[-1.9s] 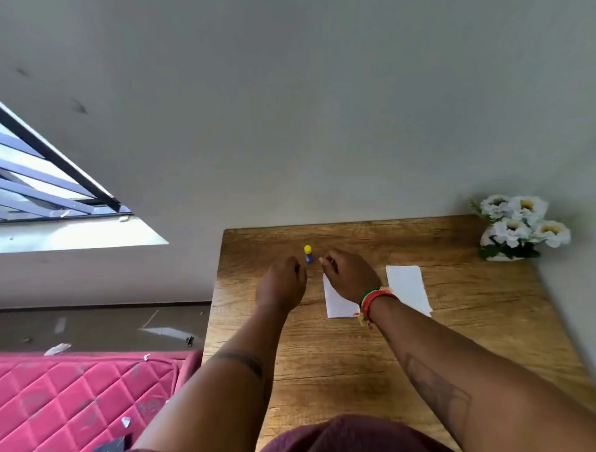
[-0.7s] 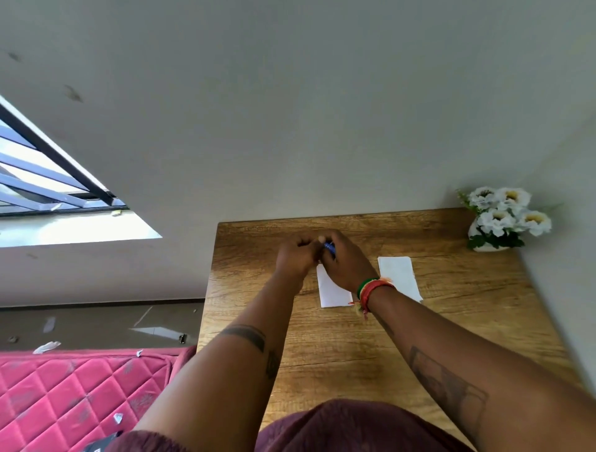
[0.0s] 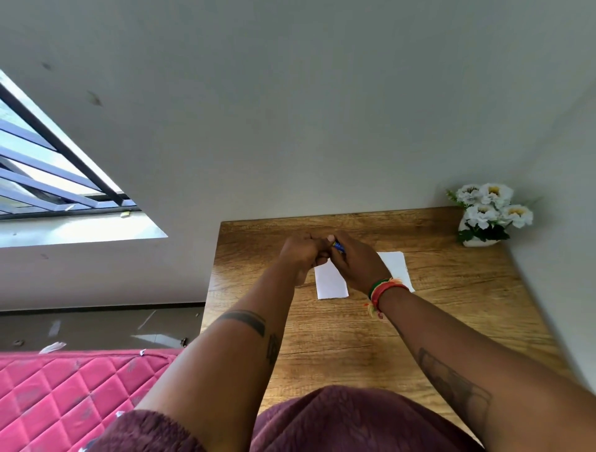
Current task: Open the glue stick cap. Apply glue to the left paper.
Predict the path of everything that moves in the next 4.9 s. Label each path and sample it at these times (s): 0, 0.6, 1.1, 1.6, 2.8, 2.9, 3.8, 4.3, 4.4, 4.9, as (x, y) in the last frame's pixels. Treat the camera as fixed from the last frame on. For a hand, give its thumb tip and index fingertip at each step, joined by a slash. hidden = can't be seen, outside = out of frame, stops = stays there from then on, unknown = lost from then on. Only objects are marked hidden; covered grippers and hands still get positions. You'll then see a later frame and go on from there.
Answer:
blue glue stick: (338, 247) (339, 243) (313, 236) (314, 236) (337, 192) (338, 190) (332, 182) (332, 192) (332, 193) (336, 209)
yellow glue stick cap: hidden (317, 238) (292, 253) (290, 257) hidden hidden hidden hidden hidden hidden
left hand: (334, 239)/(330, 244) (316, 232)/(313, 238) (289, 258)/(290, 248) (293, 256)/(290, 244) (341, 188)/(336, 192) (343, 186)/(339, 190) (339, 182)/(334, 187) (339, 191)/(335, 196) (339, 192)/(335, 197) (342, 211)/(337, 211)
right hand: (331, 247)/(330, 244) (329, 251)/(333, 238) (309, 244)/(314, 230) (311, 243)/(313, 230) (336, 211)/(331, 211) (339, 208)/(338, 204) (343, 197)/(332, 201) (343, 205)/(333, 206) (342, 206)/(331, 208) (344, 218)/(339, 215)

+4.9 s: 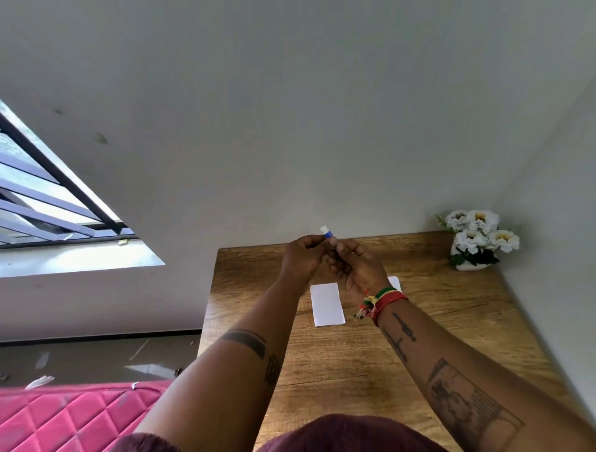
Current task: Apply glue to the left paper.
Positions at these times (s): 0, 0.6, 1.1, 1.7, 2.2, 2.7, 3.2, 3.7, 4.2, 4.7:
blue glue stick: (330, 237) (334, 282) (320, 284) (340, 283) (342, 298) (333, 310) (327, 313) (342, 309) (327, 293) (322, 287)
left hand: (336, 240)/(331, 239) (312, 302)/(317, 292) (315, 303)/(321, 295) (316, 307)/(319, 296) (315, 306)/(317, 297) (306, 306)/(316, 294) (304, 305)/(317, 297) (305, 306)/(317, 294) (304, 301)/(316, 296) (293, 288)/(302, 285)
right hand: (338, 246)/(333, 243) (336, 282)/(338, 279) (320, 287)/(321, 282) (339, 286)/(340, 280) (341, 301)/(341, 298) (332, 313)/(331, 306) (325, 315)/(323, 307) (340, 313)/(339, 305) (325, 297)/(323, 289) (324, 290)/(322, 284)

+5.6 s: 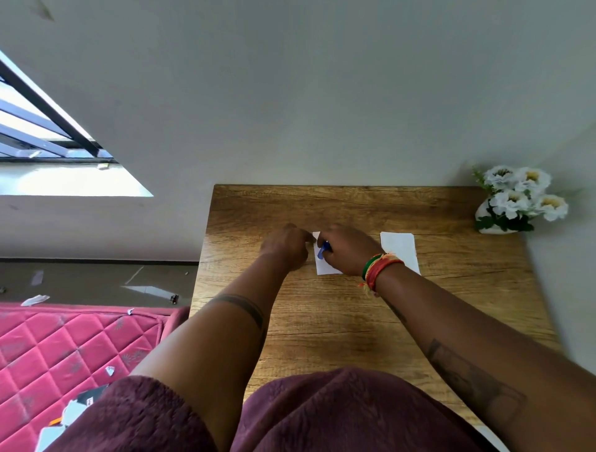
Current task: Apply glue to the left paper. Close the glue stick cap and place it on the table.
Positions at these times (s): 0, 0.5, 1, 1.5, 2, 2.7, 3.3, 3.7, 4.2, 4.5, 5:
blue glue stick: (324, 249) (340, 247) (329, 229) (325, 211) (324, 215) (322, 217) (323, 219) (321, 222) (279, 233) (263, 236) (265, 245)
left hand: (298, 246)/(314, 234) (302, 251)/(314, 234) (301, 235)/(307, 233) (325, 216)/(332, 213) (325, 218)/(329, 214) (322, 221)/(325, 219) (324, 223)/(328, 220) (321, 225)/(328, 224) (280, 235)/(283, 231) (268, 240)/(263, 234) (267, 250)/(261, 239)
right hand: (323, 251)/(319, 244) (341, 247)/(338, 243) (339, 234)/(336, 229) (329, 226)/(318, 223) (319, 232)/(320, 227) (325, 234)/(319, 232) (319, 236)/(320, 235) (317, 240)/(322, 240) (298, 245)/(300, 238) (297, 246)/(299, 241) (311, 245)/(311, 243)

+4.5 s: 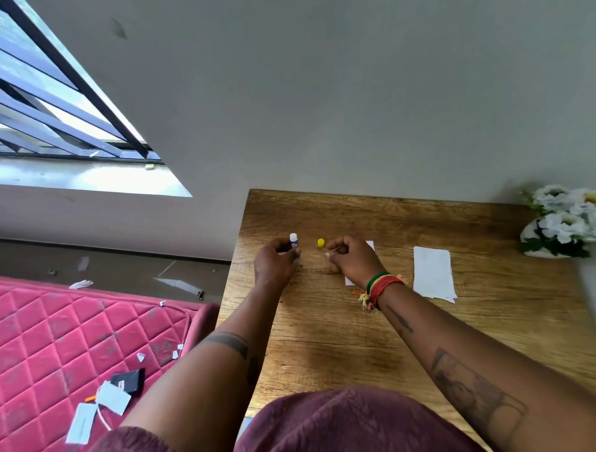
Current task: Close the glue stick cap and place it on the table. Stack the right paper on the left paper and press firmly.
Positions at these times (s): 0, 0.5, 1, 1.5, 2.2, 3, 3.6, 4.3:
white paper with ragged edge: (434, 273) (434, 273) (434, 273) (438, 275) (394, 261) (361, 262) stops
left hand: (298, 247)/(294, 240) (298, 256)/(292, 245) (322, 272)/(315, 269) (403, 268)/(405, 266) (374, 256)/(368, 254) (346, 264)/(339, 248) (346, 278)/(348, 238) (340, 281)/(346, 238)
right hand: (328, 254)/(329, 250) (342, 255)/(341, 252) (367, 265)/(366, 260) (443, 279)/(450, 273) (409, 255)/(405, 258) (378, 261)/(374, 242) (366, 275)/(368, 239) (357, 286)/(365, 238)

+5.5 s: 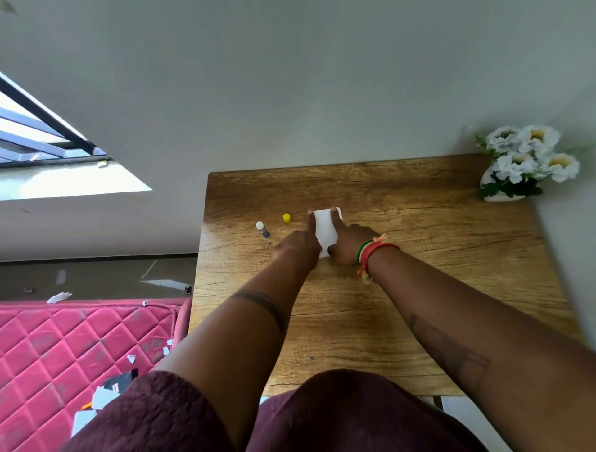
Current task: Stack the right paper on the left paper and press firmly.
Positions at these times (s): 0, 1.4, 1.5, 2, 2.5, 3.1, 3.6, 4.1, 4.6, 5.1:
left hand: (313, 253)/(308, 210) (311, 256)/(320, 221) (315, 253)/(319, 221) (330, 272)/(328, 244) (325, 268)/(325, 238) (320, 275)/(311, 237) (319, 271)/(319, 232) (320, 267)/(318, 232) (320, 267)/(319, 233) (308, 266)/(309, 241)
right hand: (329, 249)/(335, 205) (332, 251)/(326, 224) (335, 254)/(328, 227) (338, 259)/(328, 228) (340, 248)/(325, 228) (342, 250)/(327, 227) (338, 244)/(327, 226) (340, 249)/(354, 212) (334, 245)/(330, 224) (334, 246)/(331, 224)

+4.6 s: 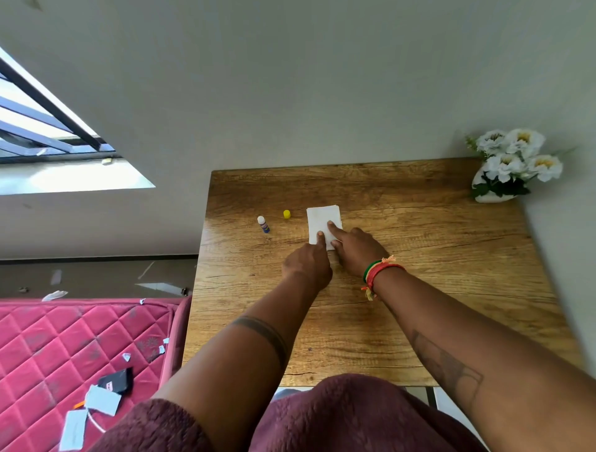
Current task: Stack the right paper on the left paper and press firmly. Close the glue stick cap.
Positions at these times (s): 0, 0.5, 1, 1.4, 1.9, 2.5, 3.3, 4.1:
blue glue stick: (264, 225) (264, 225) (264, 225) (264, 225) (262, 220) (283, 179) (292, 175) (273, 218)
white paper with ragged edge: (325, 226) (325, 226) (340, 224) (325, 221) stops
left hand: (319, 261)/(318, 229) (307, 260)/(308, 237) (312, 252)/(311, 240) (268, 244)/(270, 244) (266, 217)/(264, 214) (294, 186)/(289, 183) (305, 180)/(299, 178) (282, 224)/(277, 220)
right hand: (333, 240)/(329, 221) (332, 242)/(330, 221) (356, 228)/(353, 213) (285, 235)/(286, 225) (272, 224)/(267, 218) (280, 198)/(279, 199) (298, 199)/(298, 200) (288, 221)/(292, 213)

